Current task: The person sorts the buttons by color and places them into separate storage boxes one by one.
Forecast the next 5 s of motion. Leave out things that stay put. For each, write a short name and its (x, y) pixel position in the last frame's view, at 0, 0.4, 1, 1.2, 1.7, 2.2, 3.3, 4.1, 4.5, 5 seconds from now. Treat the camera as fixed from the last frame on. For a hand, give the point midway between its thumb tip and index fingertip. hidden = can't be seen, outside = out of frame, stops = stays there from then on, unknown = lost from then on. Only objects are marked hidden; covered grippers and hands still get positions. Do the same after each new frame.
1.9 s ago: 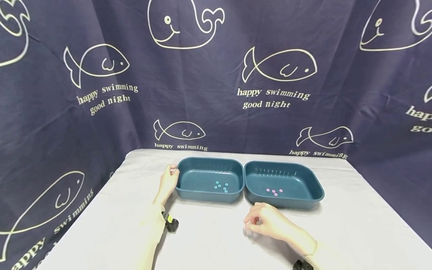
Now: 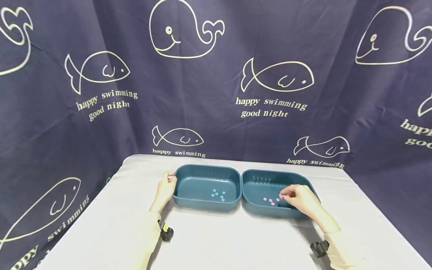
right hand: (286, 196) (288, 198) (287, 200) (286, 200) (287, 199) (268, 202) (239, 250) (242, 254) stops

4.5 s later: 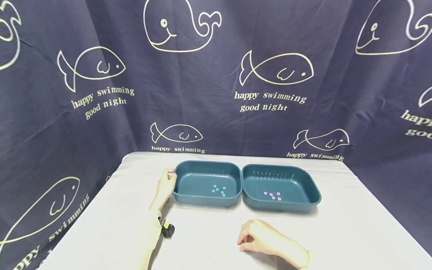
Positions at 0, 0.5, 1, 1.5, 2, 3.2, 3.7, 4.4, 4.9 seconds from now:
small pink button: hidden hidden hidden (237, 248) (237, 247) (245, 218) (249, 210) (257, 198) (263, 192)
right hand: (243, 250) (242, 251) (242, 252) (242, 251) (243, 245) (250, 218) (254, 211) (263, 199) (268, 194)

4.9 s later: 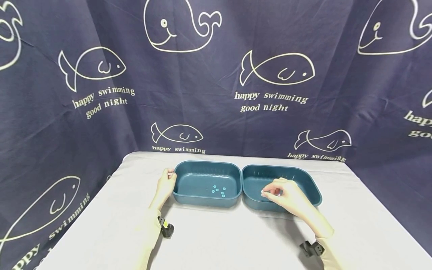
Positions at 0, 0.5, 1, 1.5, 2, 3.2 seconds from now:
small pink button: (262, 194) (267, 188) (273, 188) (277, 189) (281, 191) (280, 197)
right hand: (267, 195) (272, 190) (278, 189) (282, 190) (286, 191) (289, 192)

